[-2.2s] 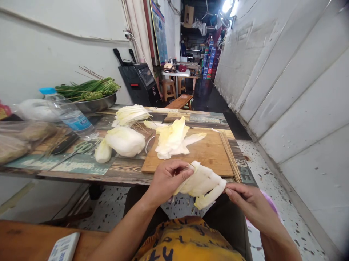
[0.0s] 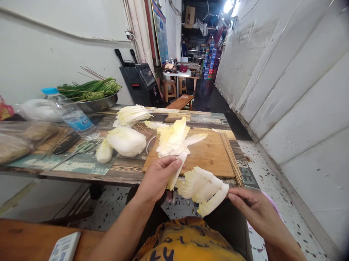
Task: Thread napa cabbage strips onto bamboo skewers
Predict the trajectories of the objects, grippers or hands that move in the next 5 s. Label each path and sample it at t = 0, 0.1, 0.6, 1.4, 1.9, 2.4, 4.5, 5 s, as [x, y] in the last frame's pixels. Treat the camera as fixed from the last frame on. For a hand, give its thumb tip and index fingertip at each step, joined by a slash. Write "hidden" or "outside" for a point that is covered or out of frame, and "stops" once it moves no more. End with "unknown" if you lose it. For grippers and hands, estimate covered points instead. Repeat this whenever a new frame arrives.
skewer loaded with cabbage strips: [204, 188] [204, 188] [205, 188] [205, 188] [205, 188] [206, 190] [144, 110] [127, 113]
narrow napa cabbage strip: [177, 171] [177, 171] [179, 174] [178, 173] [180, 172] [181, 178] [129, 96] [122, 102]
left hand: [184, 161]/[183, 165] [184, 161]/[183, 165] [186, 163]/[185, 168] [185, 163]/[184, 167] [186, 164]/[184, 168] [188, 168]/[186, 173] [166, 156]/[172, 153] unknown
right hand: [228, 195]/[217, 192] [228, 195]/[217, 192] [228, 194]/[217, 192] [228, 195]/[217, 191] [227, 194]/[216, 192] [228, 195]/[218, 195] [156, 109]/[162, 115] [134, 105]/[137, 106]

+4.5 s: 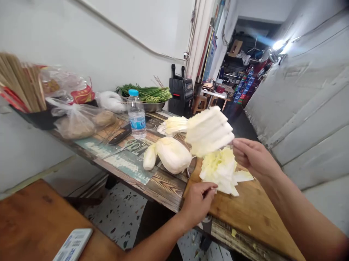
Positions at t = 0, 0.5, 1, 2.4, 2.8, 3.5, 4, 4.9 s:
skewer loaded with cabbage strips: [210, 135] [174, 124] [177, 126] stops
narrow napa cabbage strip: [203, 117] [174, 113] hidden hidden hidden hidden hidden hidden
bamboo skewer: hidden hidden hidden [286, 168] [303, 193] [280, 241] [273, 255] [280, 250]
pale napa cabbage strip: hidden hidden hidden [226, 173] [255, 176] [265, 240] [257, 246] [256, 256]
right hand: [231, 141]/[230, 147] [184, 119]/[185, 120] [215, 142]/[216, 142] [283, 181]/[282, 180] [313, 215]/[301, 205] [295, 256]/[274, 237] outside/[274, 260] outside/[288, 259]

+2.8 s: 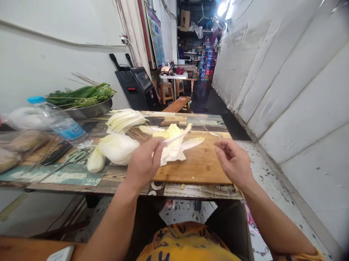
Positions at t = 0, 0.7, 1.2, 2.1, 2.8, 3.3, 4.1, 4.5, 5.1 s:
bamboo skewer: [211, 136] [198, 174] [200, 186] [200, 180] [202, 186] [203, 185] [208, 173] [215, 176] [216, 178]
pale napa cabbage strip: [176, 137] [184, 178] [181, 185] [176, 192] [178, 191] [183, 190] [212, 188] [215, 189] [214, 191]
yellow-tipped napa cabbage strip: hidden hidden hidden hidden hidden hidden hidden [174, 138] [169, 156]
left hand: [163, 144]/[166, 141] [184, 172]/[189, 173] [186, 178]/[191, 178] [183, 172]/[184, 179] [186, 178]/[188, 187] [193, 181]/[196, 191] [186, 160]/[187, 156] [178, 142]/[177, 145] [165, 157]/[159, 159]
right hand: [216, 148]/[212, 145] [204, 179]/[196, 174] [209, 192]/[201, 188] [214, 191]/[203, 183] [216, 195]/[207, 190] [213, 193]/[204, 190] [228, 194]/[220, 193] [231, 193]/[224, 192] [233, 196]/[228, 196]

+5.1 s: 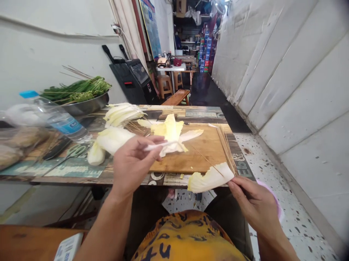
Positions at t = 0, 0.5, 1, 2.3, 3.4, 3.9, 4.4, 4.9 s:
bamboo skewer: [213, 167] [203, 174] [200, 173] [203, 173] [209, 179] [187, 168] [208, 158] [204, 160]
pale napa cabbage strip: [212, 178] [206, 184] [207, 186] [209, 187] [216, 195] [202, 189] [210, 181] [209, 181]
yellow-tipped napa cabbage strip: [165, 146] [177, 158] [172, 169] [167, 171] [174, 176] [192, 181] [204, 171] [202, 172]
left hand: [161, 147]/[156, 148] [172, 156]/[167, 148] [169, 155]/[171, 156] [172, 155]/[174, 160] [185, 166]/[183, 169] [203, 178]/[201, 181] [164, 138]/[176, 133] [174, 136]/[179, 137]
right hand: [230, 183]/[225, 183] [222, 189]/[214, 187] [224, 191]/[216, 190] [227, 190]/[218, 190] [233, 194]/[223, 193] [214, 185]/[203, 184] [226, 179]/[219, 177] [224, 180]/[218, 178]

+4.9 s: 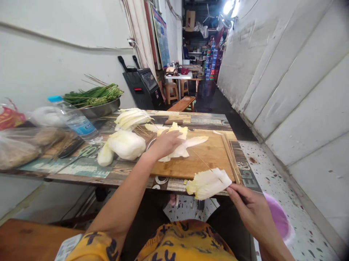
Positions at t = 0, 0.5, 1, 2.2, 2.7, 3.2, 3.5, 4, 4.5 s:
bamboo skewer: [209, 167] [212, 171] [203, 174] [203, 179] [207, 181] [207, 180] [203, 177] [216, 172] [220, 171]
pale napa cabbage strip: [213, 188] [214, 187] [212, 195] [216, 200] [216, 203] [215, 203] [211, 198] [217, 193] [221, 190]
yellow-tipped napa cabbage strip: [207, 179] [207, 178] [204, 186] [205, 191] [207, 193] [206, 193] [202, 187] [210, 184] [214, 181]
long napa cabbage strip: [174, 131] [176, 159] [173, 178] [169, 180] [171, 181] [175, 179] [182, 181] [203, 178] [208, 175]
left hand: [180, 142]/[185, 142] [174, 143]/[178, 146] [180, 155]/[183, 160] [181, 166]/[182, 169] [183, 166]/[184, 170] [187, 166]/[187, 173] [192, 170]/[192, 178] [181, 157]/[184, 152] [184, 147]/[188, 148]
right hand: [229, 189]/[222, 186] [229, 190]/[223, 188] [227, 195]/[218, 190] [230, 197]/[220, 195] [231, 198]/[221, 195] [229, 197]/[220, 195] [224, 193]/[215, 192] [231, 188]/[222, 187] [236, 188]/[227, 187]

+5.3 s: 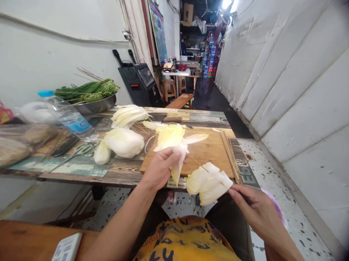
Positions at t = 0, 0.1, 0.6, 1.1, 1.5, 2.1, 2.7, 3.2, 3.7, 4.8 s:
bamboo skewer: [207, 171] [207, 171] [207, 170] [207, 172] [210, 175] [212, 177] [205, 171] [220, 161] hidden [211, 128]
pale napa cabbage strip: [216, 191] [216, 191] [215, 191] [216, 192] [217, 197] [219, 200] [209, 194] [218, 183] hidden [204, 154]
yellow-tipped napa cabbage strip: [209, 183] [209, 183] [209, 182] [209, 184] [210, 188] [211, 190] [201, 188] [211, 173] hidden [201, 143]
long napa cabbage strip: [201, 177] [201, 177] [201, 178] [201, 179] [202, 182] [202, 185] [194, 184] [207, 166] hidden [197, 135]
tapered napa cabbage strip: [179, 162] [179, 166] [179, 170] [179, 169] [180, 167] [181, 168] [185, 178] [202, 159] hidden [194, 127]
left hand: [183, 152]/[185, 154] [185, 154]/[186, 156] [183, 154]/[185, 156] [184, 154]/[185, 157] [184, 157]/[185, 161] [188, 160]/[189, 165] [196, 167]/[196, 171] [160, 149]/[162, 146] [183, 145]/[184, 143] [169, 153]/[172, 148]
right hand: [229, 190]/[221, 187] [229, 190]/[220, 186] [228, 189]/[220, 186] [229, 191]/[221, 188] [232, 193]/[223, 193] [232, 193]/[224, 195] [222, 187]/[213, 187] [233, 179]/[226, 179] unknown

